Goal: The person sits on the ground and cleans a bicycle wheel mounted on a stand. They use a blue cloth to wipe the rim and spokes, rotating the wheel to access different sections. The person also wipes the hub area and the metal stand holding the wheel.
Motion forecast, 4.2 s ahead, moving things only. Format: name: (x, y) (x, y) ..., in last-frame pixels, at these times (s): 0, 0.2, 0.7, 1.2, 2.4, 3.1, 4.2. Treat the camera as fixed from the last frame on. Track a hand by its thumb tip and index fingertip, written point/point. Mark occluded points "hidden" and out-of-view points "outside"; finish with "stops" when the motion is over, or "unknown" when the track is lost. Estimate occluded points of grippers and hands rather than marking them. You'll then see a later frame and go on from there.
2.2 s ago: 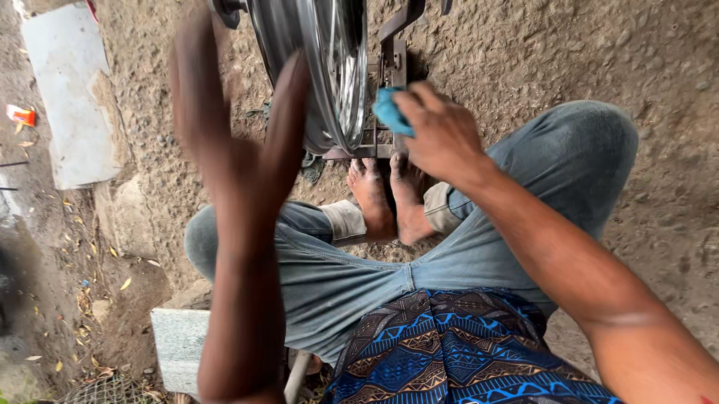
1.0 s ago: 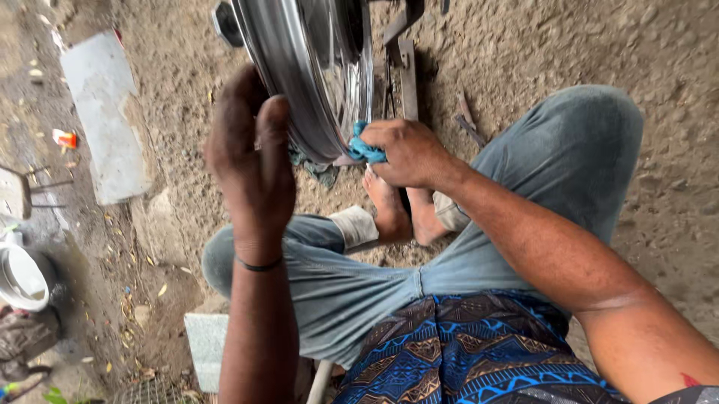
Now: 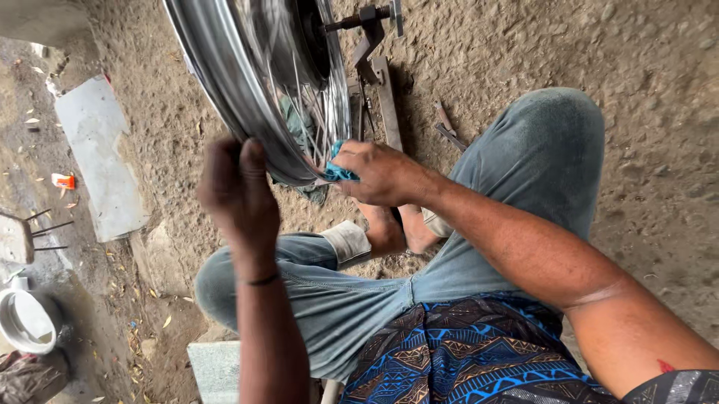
chrome spoked wheel: (270, 67) (269, 68) (266, 67) (267, 71) (261, 74) (264, 82) (285, 96)
blue cloth: (339, 166) (340, 167) (339, 170) (340, 175) (433, 94) (416, 108) (416, 108)
metal wheel truing stand: (380, 84) (380, 84) (380, 84) (380, 84) (380, 84) (366, 92) (366, 119)
left hand: (254, 158)/(259, 161) (296, 177)/(299, 172) (289, 174)/(296, 167) (289, 177)/(295, 161) (257, 191)/(219, 178) (311, 167)/(226, 150) (295, 195)/(253, 182)
right hand: (340, 190)/(341, 176) (345, 188)/(330, 168) (341, 190)/(325, 171) (339, 191)/(330, 170) (430, 103)/(436, 84) outside/(374, 1) (371, 121)/(384, 73)

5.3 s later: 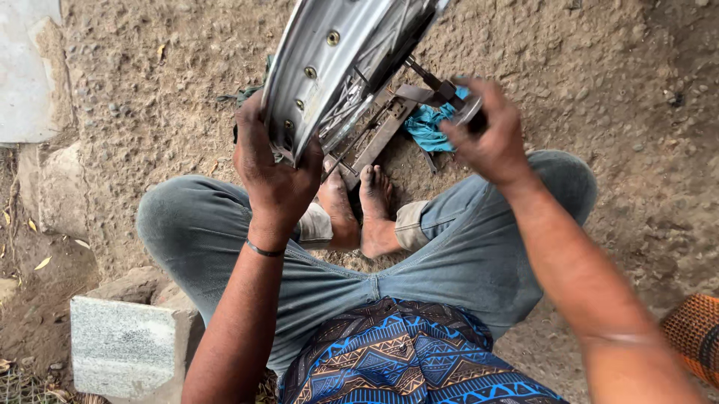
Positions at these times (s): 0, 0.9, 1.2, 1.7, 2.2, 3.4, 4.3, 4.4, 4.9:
chrome spoked wheel: (346, 62) (362, 47) (400, 12) (392, 6) outside (386, 7) (381, 6) (378, 2) (416, 31)
left hand: (310, 139)/(273, 95) (317, 134)/(282, 102) (325, 140)/(288, 110) (317, 139)/(280, 102) (323, 138)/(281, 102) (320, 133)/(279, 103) (317, 135)/(281, 101) (319, 136)/(282, 104) (350, 120)/(332, 103)
right hand: (445, 120)/(466, 70) (452, 116)/(470, 79) (462, 109)/(453, 93) (454, 110)/(471, 70) (439, 127)/(467, 86) (440, 125)/(463, 86) (449, 113)/(458, 87) (439, 120)/(463, 84) (442, 123)/(463, 89)

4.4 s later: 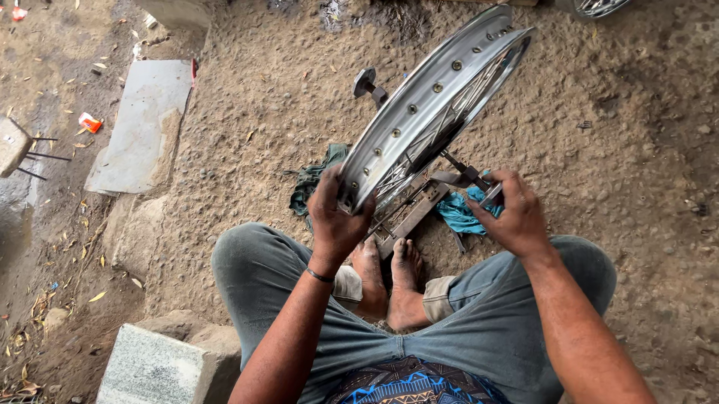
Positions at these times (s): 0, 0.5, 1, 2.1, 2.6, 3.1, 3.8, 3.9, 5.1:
chrome spoked wheel: (430, 112) (458, 134) (487, 127) (236, 215) (260, 185) (271, 144) (412, 238) (421, 252) (405, 250)
metal wheel truing stand: (425, 195) (428, 193) (385, 185) (428, 179) hidden hidden hidden hidden (473, 24)
left hand: (373, 193)/(352, 165) (397, 187)/(387, 172) (465, 153)/(453, 121) (163, 288)/(119, 289) (193, 225)/(162, 225) (235, 225)/(207, 221) (400, 288)/(384, 261) (412, 290)/(395, 263) (393, 261)/(395, 254)
right hand: (468, 201)/(490, 176) (471, 203)/(490, 181) (465, 226)/(483, 180) (474, 112)/(480, 127) unknown

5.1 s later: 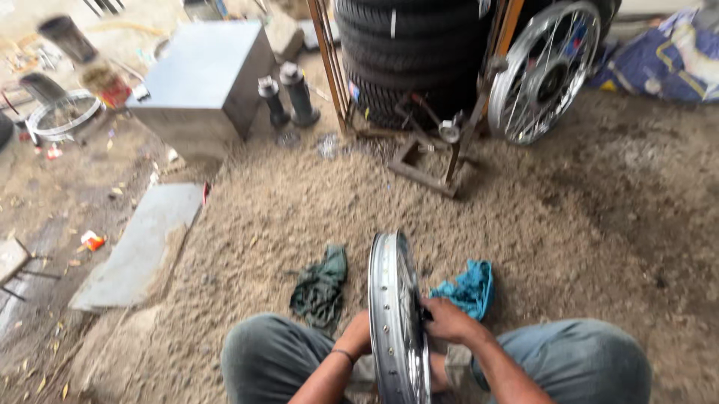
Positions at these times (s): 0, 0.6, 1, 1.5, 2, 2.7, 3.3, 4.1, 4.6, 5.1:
chrome spoked wheel: (399, 320) (408, 309) (401, 317) (408, 308) stops
left hand: (388, 331)/(389, 324) (387, 315)/(389, 312) (381, 304)/(381, 295) (378, 308)/(377, 306) (379, 309)/(377, 306) (378, 298)/(378, 313) stops
right hand: (427, 325)/(421, 310) (439, 318)/(433, 309) (426, 315)/(427, 305) (418, 310)/(420, 310) (426, 307)/(429, 304) (423, 302)/(427, 301) (421, 305)/(429, 304) (419, 302)/(426, 299) (425, 308)/(430, 307) (419, 306)/(428, 301)

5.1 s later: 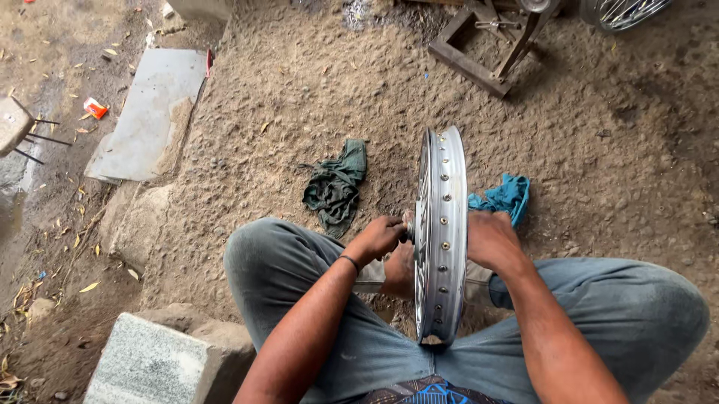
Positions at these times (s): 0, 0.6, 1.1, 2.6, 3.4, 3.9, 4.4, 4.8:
right hand: (452, 236)/(462, 231) (455, 234)/(464, 225) (463, 237)/(465, 229) (461, 221)/(473, 196) (474, 232)/(472, 207) (473, 236)/(475, 234) (478, 231)/(479, 229) (474, 229)/(476, 225)

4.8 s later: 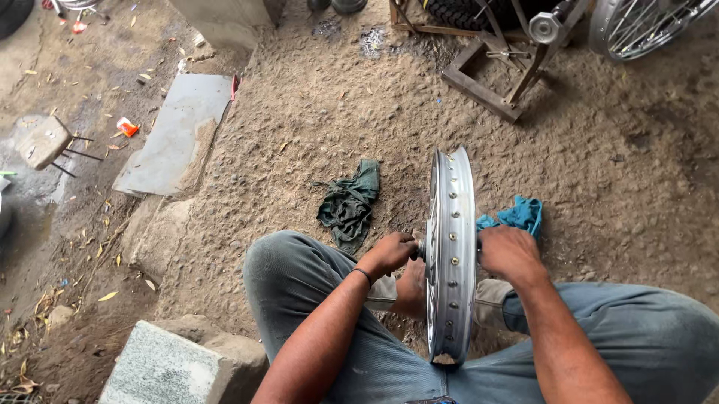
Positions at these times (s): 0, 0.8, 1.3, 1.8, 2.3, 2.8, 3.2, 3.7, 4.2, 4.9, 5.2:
chrome spoked wheel: (451, 254) (454, 252) (455, 248) (455, 243) (453, 244) (450, 249) (450, 247) (451, 250) (450, 257) (440, 266) (446, 253)
long metal axle bolt: hidden hidden hidden hidden hidden hidden hidden hidden (406, 240) (510, 186) (519, 189)
left hand: (413, 243)/(412, 251) (413, 240)/(411, 250) (417, 238)/(418, 246) (418, 234)/(418, 246) (418, 232)/(416, 246) (414, 237)/(415, 245) (413, 236)/(414, 246) (413, 248)/(417, 241) (390, 240)/(398, 236) (494, 192)/(486, 186) (503, 191)/(492, 187)
right hand: (482, 247)/(484, 243) (485, 252)/(483, 250) (481, 236)/(478, 233) (488, 236)/(482, 237) (489, 235)/(480, 241) (486, 240)/(479, 238) (487, 231)/(483, 235) (495, 213)/(496, 215) (424, 215)/(436, 210) (541, 216)/(543, 212) (560, 216)/(563, 207)

